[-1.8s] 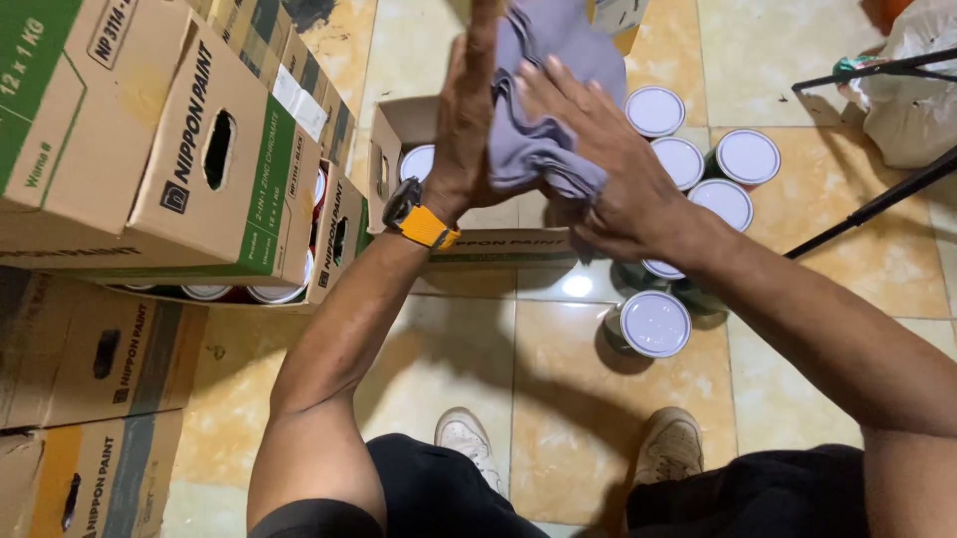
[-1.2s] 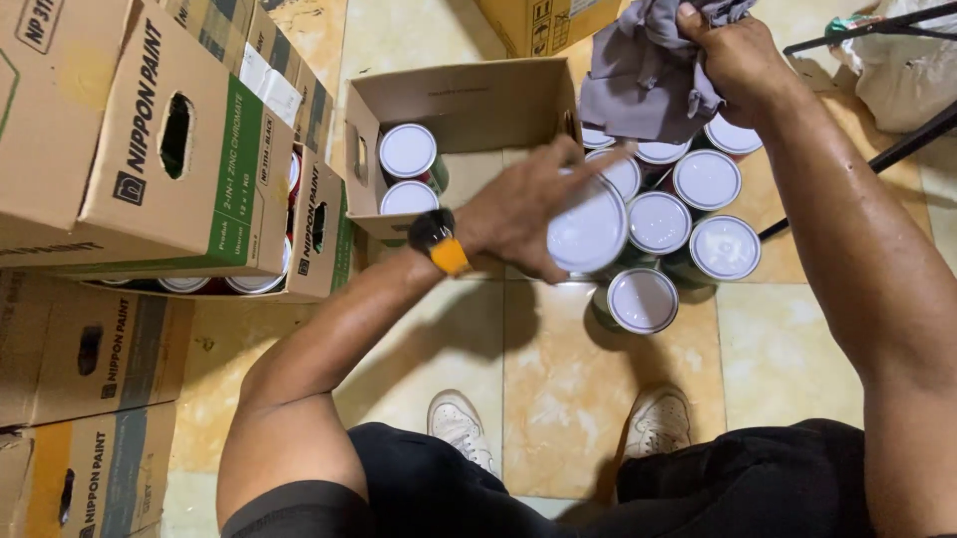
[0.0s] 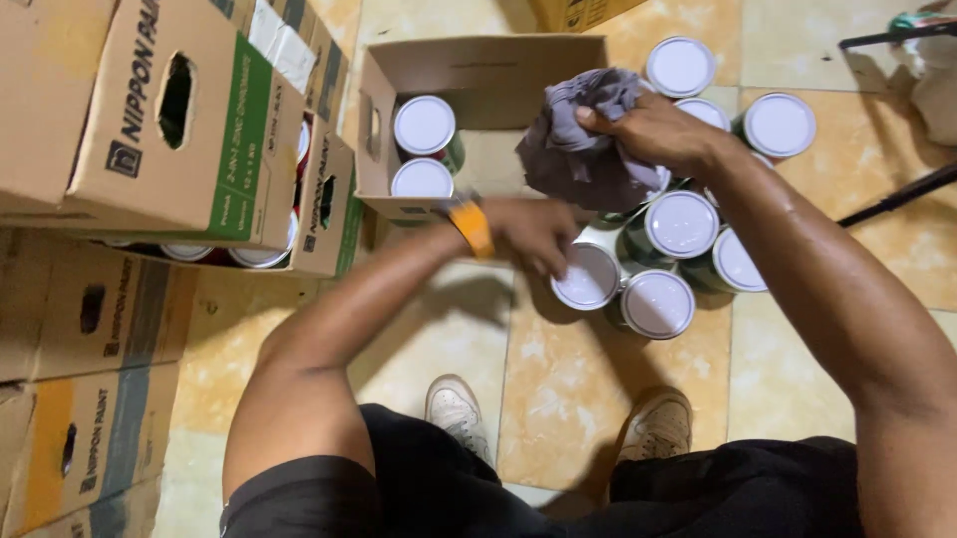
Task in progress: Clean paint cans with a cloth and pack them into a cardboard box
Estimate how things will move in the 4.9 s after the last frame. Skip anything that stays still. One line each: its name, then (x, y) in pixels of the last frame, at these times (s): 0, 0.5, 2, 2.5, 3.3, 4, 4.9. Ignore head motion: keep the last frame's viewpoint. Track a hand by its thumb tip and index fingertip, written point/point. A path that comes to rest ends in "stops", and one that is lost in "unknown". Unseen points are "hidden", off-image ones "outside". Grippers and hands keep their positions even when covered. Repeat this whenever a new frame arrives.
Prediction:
grey-purple cloth: (586, 142) (502, 131) outside outside outside (484, 140) (461, 130)
green paint can with white lid: (422, 181) hidden outside outside (569, 60) (459, 295) (496, 296)
left hand: (558, 277)/(560, 271) (478, 156)/(444, 140) (647, 37)/outside (622, 1)/outside (587, 139)/outside (468, 359)/(477, 221) (471, 232)/(470, 234)
right hand: (582, 112)/(574, 115) (484, 106)/(495, 120) outside (652, 97)/outside outside (497, 126)/(457, 110) (465, 117)/(437, 112)

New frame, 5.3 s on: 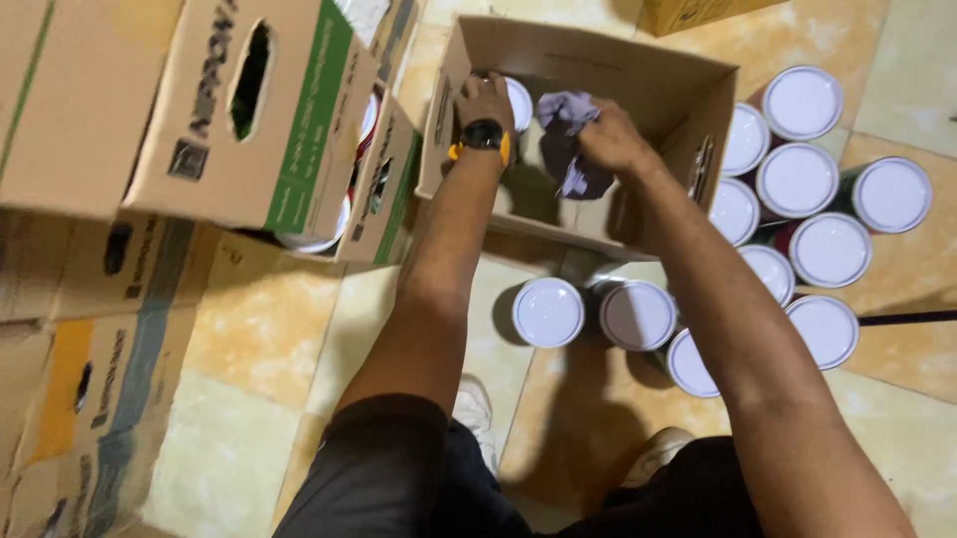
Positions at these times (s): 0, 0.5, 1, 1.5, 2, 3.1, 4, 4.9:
grey-purple cloth: (571, 142) (551, 123) (611, 101) (733, 97) (703, 198) (848, 272) (564, 407) (560, 392)
green paint can with white lid: (508, 108) (519, 140) (580, 144) (637, 213) (591, 172) (649, 191) (563, 153) (484, 163)
left hand: (504, 127)/(490, 70) (538, 177)/(520, 70) (605, 188)/(549, 12) (661, 242)/(535, 34) (506, 124)/outside (541, 125)/(608, 152) (539, 160)/(556, 91) (450, 133)/(425, 94)
right hand: (567, 117)/(562, 116) (587, 145)/(554, 97) (653, 142)/(617, 70) (750, 128)/(716, 133) (675, 254)/(786, 103) (697, 336)/(703, 250) (584, 457)/(557, 425) (492, 210)/(482, 107)

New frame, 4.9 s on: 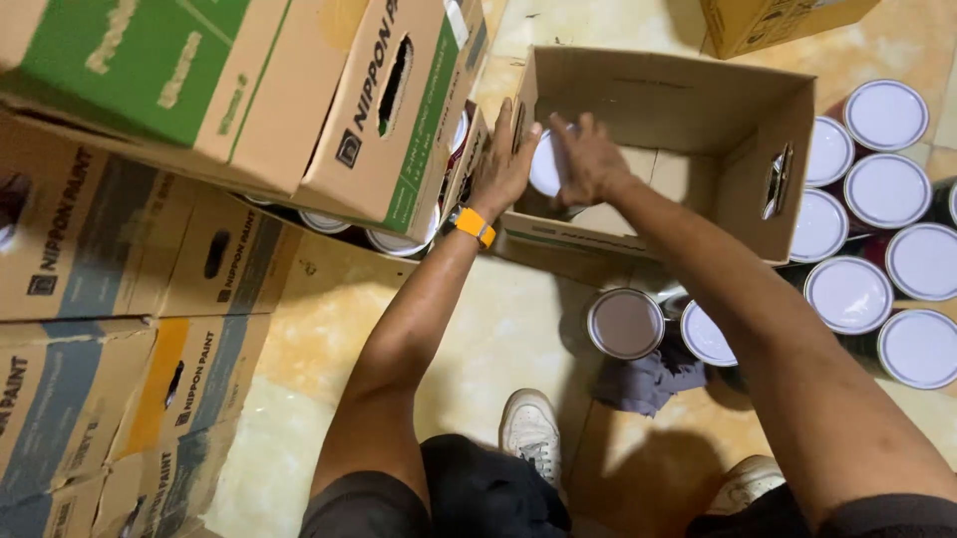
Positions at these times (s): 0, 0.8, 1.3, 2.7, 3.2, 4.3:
green paint can with white lid: (709, 332) (709, 332) (709, 332) (709, 332) (692, 336) (618, 160)
green paint can with white lid: (625, 323) (603, 312) (629, 315) (553, 156) stops
green paint can with white lid: (553, 164) (552, 189) (539, 182) (533, 212) stops
left hand: (535, 130)/(506, 99) (580, 200)/(598, 126) (549, 161)/(545, 134) (535, 125)/(534, 56) (526, 139)/(531, 59) (543, 137)/(531, 61)
right hand: (559, 210)/(553, 112) (635, 369)/(578, 302) (655, 365)/(599, 295) (599, 186)/(607, 157) (704, 375)/(693, 307) (613, 188)/(630, 119)

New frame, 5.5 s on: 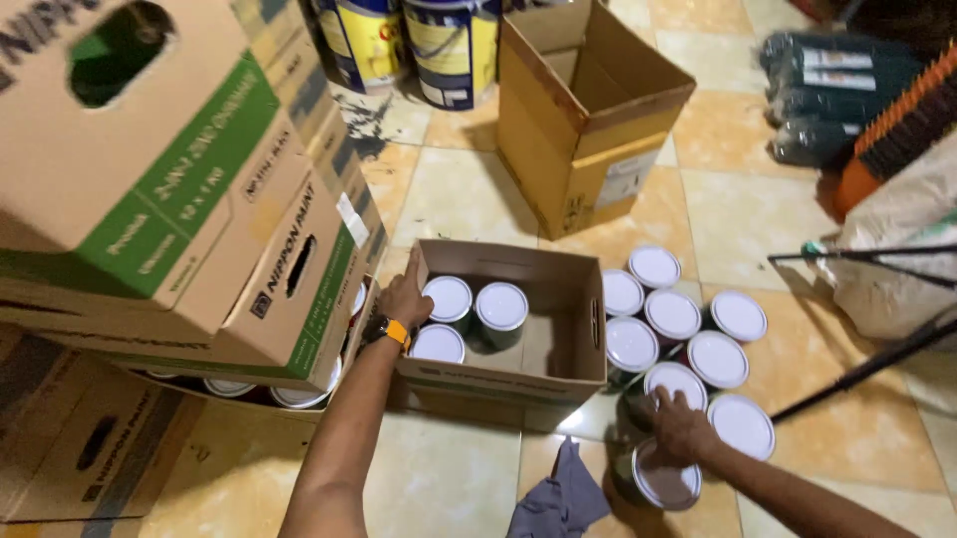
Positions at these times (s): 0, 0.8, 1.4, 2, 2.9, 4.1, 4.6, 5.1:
green paint can with white lid: (662, 474) (634, 452) (508, 331) (494, 337) (499, 343) stops
green paint can with white lid: (673, 387) (673, 387) (673, 387) (673, 387) (648, 384) (556, 343) (558, 353) (558, 353)
green paint can with white lid: (739, 427) (739, 427) (739, 427) (739, 427) (739, 427) (739, 427) (739, 427) (726, 410)
left hand: (420, 300)/(414, 245) (424, 302)/(418, 245) (429, 294)/(418, 240) stops
right hand: (655, 447)/(651, 409) (678, 487)/(629, 428) (538, 357)/(498, 308) (520, 363)/(473, 324) (650, 415)/(651, 340) (551, 341)/(538, 317) (568, 339)/(572, 328) (700, 419)/(736, 359)

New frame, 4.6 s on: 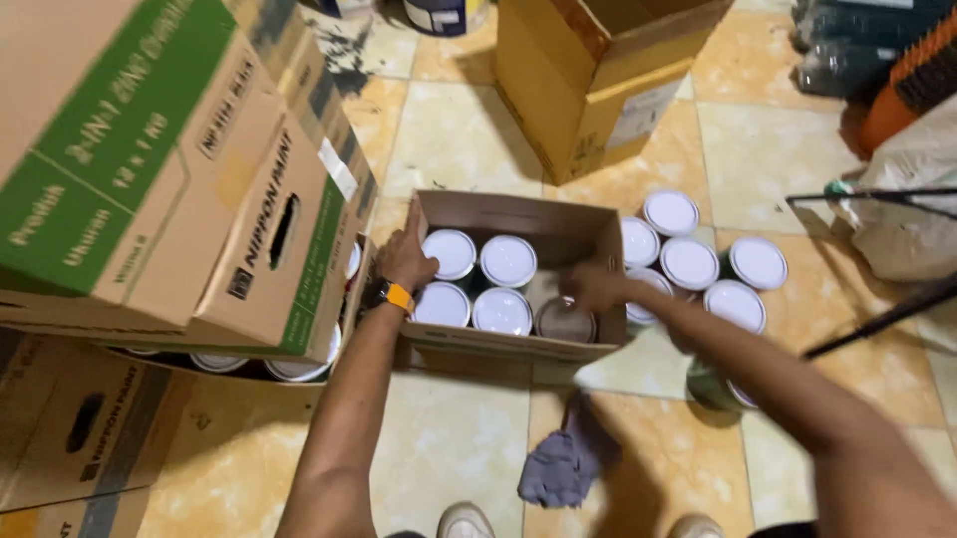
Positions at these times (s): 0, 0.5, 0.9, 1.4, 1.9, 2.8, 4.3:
green paint can with white lid: (718, 387) (734, 379) (728, 354) (565, 270) (560, 270) (565, 283) (565, 283)
green paint can with white lid: (734, 308) (734, 308) (734, 308) (734, 308) (734, 308) (734, 308) (442, 237)
right hand: (575, 311)/(578, 299) (704, 386)/(744, 324) (719, 373)/(723, 332) (569, 300)/(545, 225) (558, 298)/(546, 249) (687, 237)/(703, 197) (437, 267)/(429, 207)

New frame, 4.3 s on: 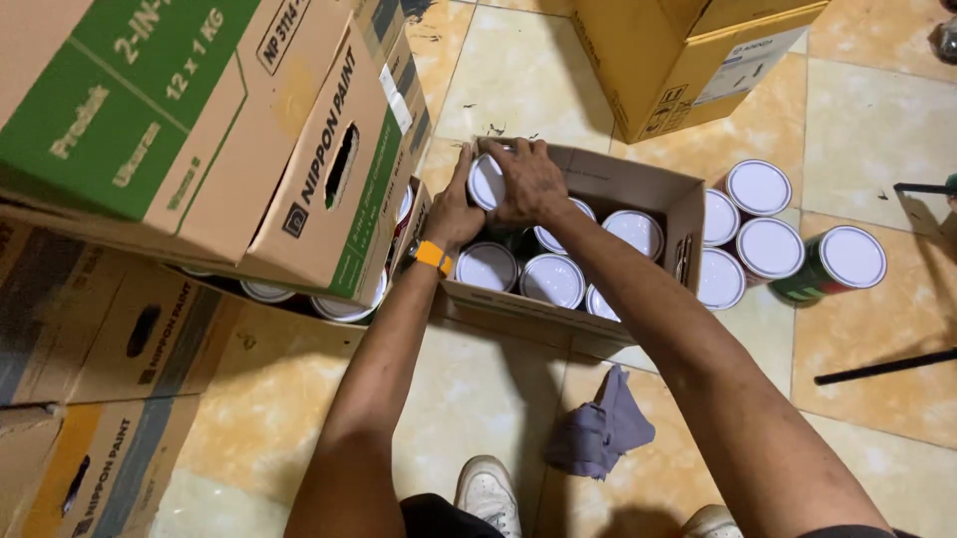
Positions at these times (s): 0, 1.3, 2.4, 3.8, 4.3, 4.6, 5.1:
green paint can with white lid: (716, 279) (678, 315) (470, 262) (450, 254) (455, 245) stops
green paint can with white lid: (718, 218) (718, 218) (718, 218) (685, 232) (693, 238) (690, 249) (751, 159)
left hand: (486, 209)/(469, 145) (501, 236)/(465, 167) (471, 186)/(464, 171) (513, 252)/(504, 183) (515, 255)/(511, 178) (507, 264)/(524, 175) (504, 270)/(505, 175)
right hand: (486, 215)/(485, 150) (674, 307)/(687, 275) (463, 294)/(468, 214) (686, 264)/(688, 211) (688, 232)/(685, 210) (684, 251)/(677, 219) (736, 179)/(791, 96)

